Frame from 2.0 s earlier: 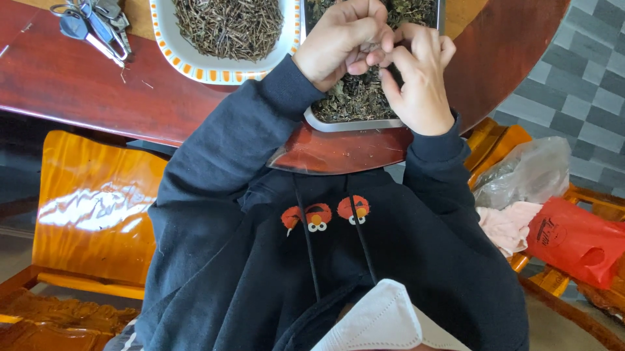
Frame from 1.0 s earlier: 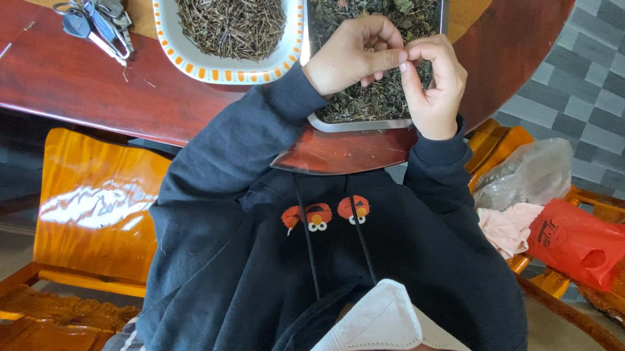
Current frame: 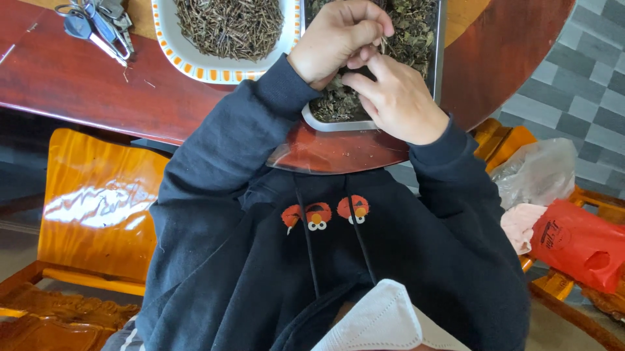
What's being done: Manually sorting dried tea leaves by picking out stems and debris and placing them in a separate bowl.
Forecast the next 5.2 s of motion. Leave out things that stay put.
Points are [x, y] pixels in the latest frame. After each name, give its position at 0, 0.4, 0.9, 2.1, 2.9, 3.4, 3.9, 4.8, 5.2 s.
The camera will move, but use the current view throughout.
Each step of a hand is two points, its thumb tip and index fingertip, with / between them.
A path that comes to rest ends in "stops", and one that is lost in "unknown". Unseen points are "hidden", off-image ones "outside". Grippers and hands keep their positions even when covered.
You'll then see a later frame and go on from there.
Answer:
bunch of tea stems: [375, 44] [352, 30] [356, 31] [358, 39] [363, 35] [359, 48] [359, 45] hidden hidden
short brown tea stem: hidden hidden hidden hidden hidden hidden hidden [392, 69] [404, 55]
left hand: [381, 29]/[390, 35] [365, 8]/[367, 15] [368, 11]/[371, 16] [377, 12]/[386, 15] [399, 43]/[396, 28] [384, 5]/[375, 43] [383, 5]/[377, 38] [376, 37]/[386, 24] [404, 58]/[395, 57]
right hand: [364, 85]/[350, 79] [380, 50]/[377, 27] [367, 81]/[380, 70] [405, 40]/[404, 45] [408, 45]/[412, 46] [398, 94]/[405, 63] [390, 76]/[395, 73] [396, 66]/[394, 69] [406, 55]/[406, 54]

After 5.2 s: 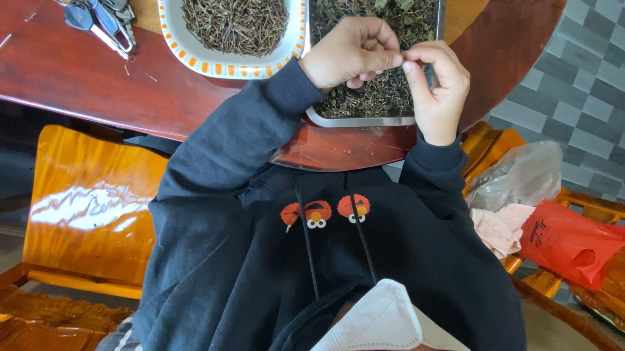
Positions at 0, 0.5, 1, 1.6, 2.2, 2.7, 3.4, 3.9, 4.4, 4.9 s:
bunch of tea stems: hidden hidden hidden [360, 65] [365, 62] [366, 60] [367, 64] [368, 67] [367, 54] [364, 52]
thin tan tea stem: hidden hidden hidden hidden hidden hidden [402, 74] [394, 58] hidden hidden
left hand: [403, 60]/[393, 59] [398, 44]/[387, 47] [396, 36]/[388, 45] [395, 50]/[384, 52] [384, 49]/[393, 45] [390, 26]/[389, 55] [403, 72]/[395, 66] [398, 45]/[390, 53] [387, 21]/[378, 38] [383, 20]/[382, 39]
right hand: [405, 57]/[405, 56] [404, 57]/[406, 56] [368, 89]/[374, 81] [404, 63]/[401, 66] [425, 57]/[422, 56] [408, 64]/[408, 64] [404, 71]/[405, 75] [382, 85]/[392, 59] [390, 85]/[392, 80] [391, 81]/[393, 77]

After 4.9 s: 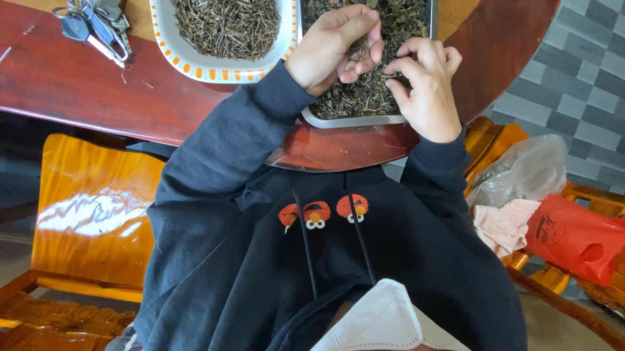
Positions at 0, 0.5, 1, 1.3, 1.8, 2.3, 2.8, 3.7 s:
bunch of tea stems: [358, 49] hidden hidden hidden [364, 60] [359, 62] [355, 63] [355, 56]
thin dark tea stem: [390, 76] [395, 65] [393, 62] [389, 58] hidden hidden hidden hidden
small pale tea stem: hidden hidden hidden hidden [371, 92] [393, 59] hidden hidden
left hand: [377, 16]/[376, 35] [389, 49]/[384, 49] [395, 59]/[385, 68] [388, 51]/[380, 56] [383, 46]/[376, 49] [390, 55]/[387, 54] [376, 52]/[373, 46] [374, 40]/[379, 42]
right hand: [388, 78]/[390, 73] [400, 63]/[400, 67] [397, 62]/[396, 63] [389, 70]/[388, 73] [372, 87]/[373, 90] [399, 58]/[398, 59] [415, 51]/[416, 46] [407, 41]/[405, 40]

